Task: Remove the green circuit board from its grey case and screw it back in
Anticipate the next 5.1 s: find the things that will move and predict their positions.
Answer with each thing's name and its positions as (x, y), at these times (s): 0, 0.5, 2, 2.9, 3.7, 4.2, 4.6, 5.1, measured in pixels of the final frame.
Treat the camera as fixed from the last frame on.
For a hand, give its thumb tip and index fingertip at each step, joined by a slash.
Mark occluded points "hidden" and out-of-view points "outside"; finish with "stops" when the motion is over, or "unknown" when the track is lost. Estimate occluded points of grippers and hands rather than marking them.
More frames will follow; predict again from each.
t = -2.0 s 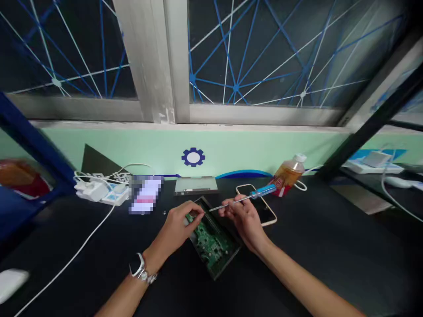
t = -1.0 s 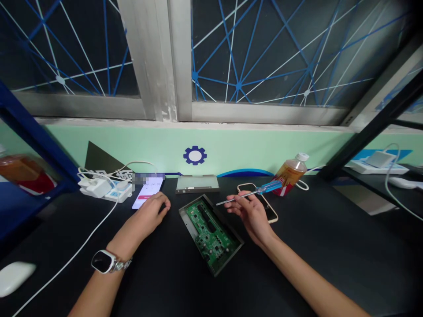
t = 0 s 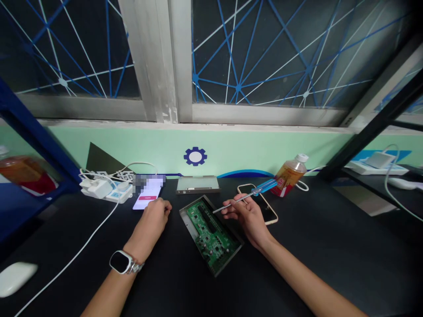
blue-handled screwdriver: (251, 195) (251, 189) (198, 174) (200, 173) (200, 172) (199, 172) (201, 172) (197, 171)
left hand: (167, 210)/(170, 212) (192, 202)/(199, 205) (197, 202)/(199, 200) (195, 201)/(204, 201) (199, 202)/(204, 194) (199, 196)/(203, 192) (202, 197)/(201, 195) (204, 197)/(206, 194)
right hand: (233, 200)/(238, 200) (236, 195)/(235, 198) (191, 187)/(192, 192) (193, 174)/(207, 178) (197, 174)/(198, 177) (195, 182)/(202, 182) (199, 182)/(198, 187) (194, 183)/(197, 185)

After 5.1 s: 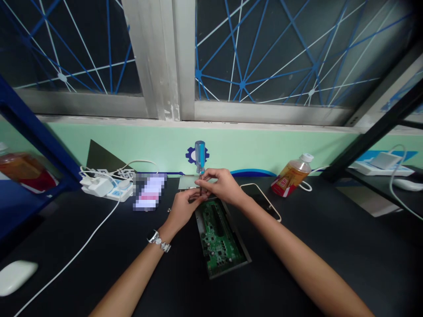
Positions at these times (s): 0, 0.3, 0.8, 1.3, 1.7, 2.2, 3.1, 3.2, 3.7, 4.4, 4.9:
blue-handled screwdriver: (200, 170) (205, 170) (205, 171) (203, 174) (203, 169) (203, 172) (227, 166) (241, 175) (253, 195) (255, 197) (249, 197)
small silver screw: hidden hidden hidden hidden hidden hidden hidden (203, 205) (212, 212) stops
left hand: (207, 197)/(209, 194) (202, 197)/(204, 194) (207, 199)/(209, 195) (204, 197)/(206, 198) (202, 198)/(204, 194) (206, 199)/(208, 198) (196, 201)/(197, 197) (198, 206)/(200, 202) (206, 215)/(207, 215) (205, 213)/(206, 211) (207, 214)/(209, 214)
right hand: (198, 182)/(200, 185) (201, 183)/(199, 186) (198, 186)/(201, 186) (195, 193)/(192, 190) (200, 186)/(200, 186) (197, 189)/(199, 188) (215, 179)/(214, 183) (225, 185)/(228, 184) (234, 201)/(243, 199) (236, 201)/(245, 200) (235, 199)/(238, 200)

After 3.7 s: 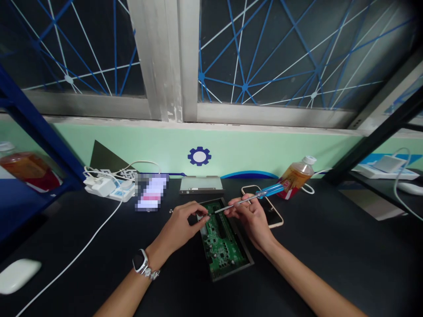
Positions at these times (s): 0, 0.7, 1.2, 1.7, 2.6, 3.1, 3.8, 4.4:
blue-handled screwdriver: (255, 196) (257, 199) (251, 198) (255, 202) (256, 199) (257, 199) (238, 210) (230, 197)
small silver screw: (214, 213) (209, 212) (212, 213) (209, 212) (174, 209) hidden hidden hidden
left hand: (208, 217)/(209, 216) (207, 214)/(208, 212) (209, 215)/(211, 215) (204, 215)/(210, 214) (174, 215)/(177, 207) (171, 211)/(176, 213) (206, 201)/(209, 204) (205, 200)/(207, 202)
right hand: (237, 202)/(246, 200) (238, 203)/(247, 201) (237, 201)/(240, 202) (239, 198)/(243, 207) (236, 203)/(241, 208) (236, 204)/(241, 208) (237, 212)/(244, 224) (218, 227)/(227, 228)

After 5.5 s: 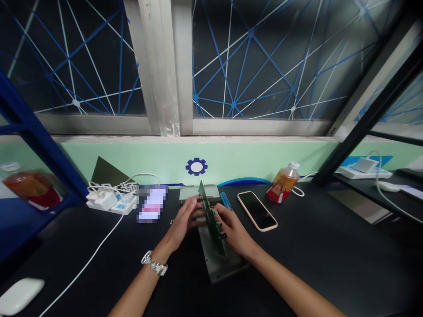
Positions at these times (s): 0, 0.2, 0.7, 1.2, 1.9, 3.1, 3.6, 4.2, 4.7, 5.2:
green circuit board: (212, 220) (217, 218) (212, 213) (213, 207) (218, 206) (207, 215) (212, 207) (209, 220) (215, 217) (206, 217)
left hand: (196, 200)/(203, 196) (205, 208)/(208, 202) (195, 203)/(197, 197) (201, 204)/(188, 196) (196, 214)/(197, 206) (204, 214)/(203, 222) (195, 209)/(198, 202) (207, 210)/(204, 201) (203, 206)/(207, 205) (197, 207)/(201, 205)
right hand: (211, 210)/(215, 222) (216, 215)/(216, 224) (221, 212)/(214, 207) (221, 208)/(216, 206) (232, 199)/(223, 208) (209, 231)/(206, 214) (226, 216)/(215, 208) (212, 239)/(217, 221) (221, 227)/(217, 207) (217, 221)/(210, 210)

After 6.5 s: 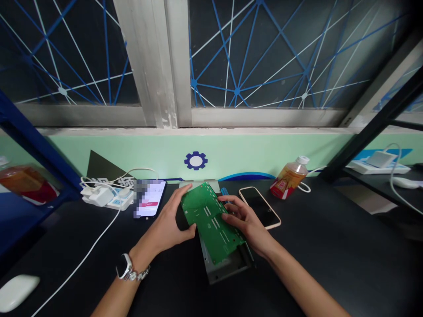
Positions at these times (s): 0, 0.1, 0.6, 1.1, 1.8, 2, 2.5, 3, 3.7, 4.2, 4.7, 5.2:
green circuit board: (211, 221) (208, 218) (206, 208) (212, 215) (205, 225) (207, 218) (218, 220) (215, 215) (214, 229) (204, 220) (202, 215) (203, 215)
left hand: (194, 224)/(192, 185) (192, 217)/(184, 181) (190, 205)/(191, 209) (188, 205)/(192, 205) (204, 213)/(212, 209) (199, 210)/(207, 205) (207, 226)/(214, 206) (210, 225)/(217, 218) (207, 232)/(200, 192) (195, 211)/(194, 207) (189, 207)/(190, 204) (186, 205)/(189, 203)
right hand: (225, 214)/(220, 199) (223, 217)/(222, 200) (217, 219)/(217, 213) (224, 214)/(220, 197) (209, 262)/(201, 218) (211, 251)/(205, 212) (218, 227)/(216, 197) (221, 218)/(224, 192) (225, 218)/(212, 203) (208, 244)/(206, 223) (207, 241)/(211, 238) (207, 236)/(211, 228)

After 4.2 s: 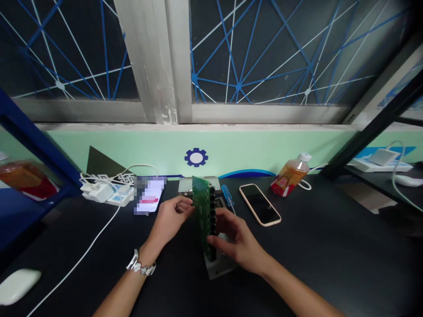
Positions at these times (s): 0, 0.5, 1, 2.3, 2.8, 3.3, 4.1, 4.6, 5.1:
green circuit board: (204, 217) (202, 212) (203, 211) (204, 230) (211, 223) (209, 223) (210, 222) (214, 219) (212, 225)
left hand: (195, 207)/(194, 203) (189, 204)/(191, 201) (186, 202)/(189, 199) (204, 204)/(207, 205) (194, 208)/(201, 198) (202, 208)/(205, 200) (196, 208)/(202, 203) (207, 241)/(217, 226) (204, 226)/(197, 186)
right hand: (209, 240)/(206, 219) (207, 237)/(211, 234) (207, 232)/(211, 224) (205, 245)/(202, 212) (219, 215)/(209, 204) (212, 215)/(204, 205) (218, 211)/(215, 212) (224, 211)/(217, 198) (225, 223)/(211, 202)

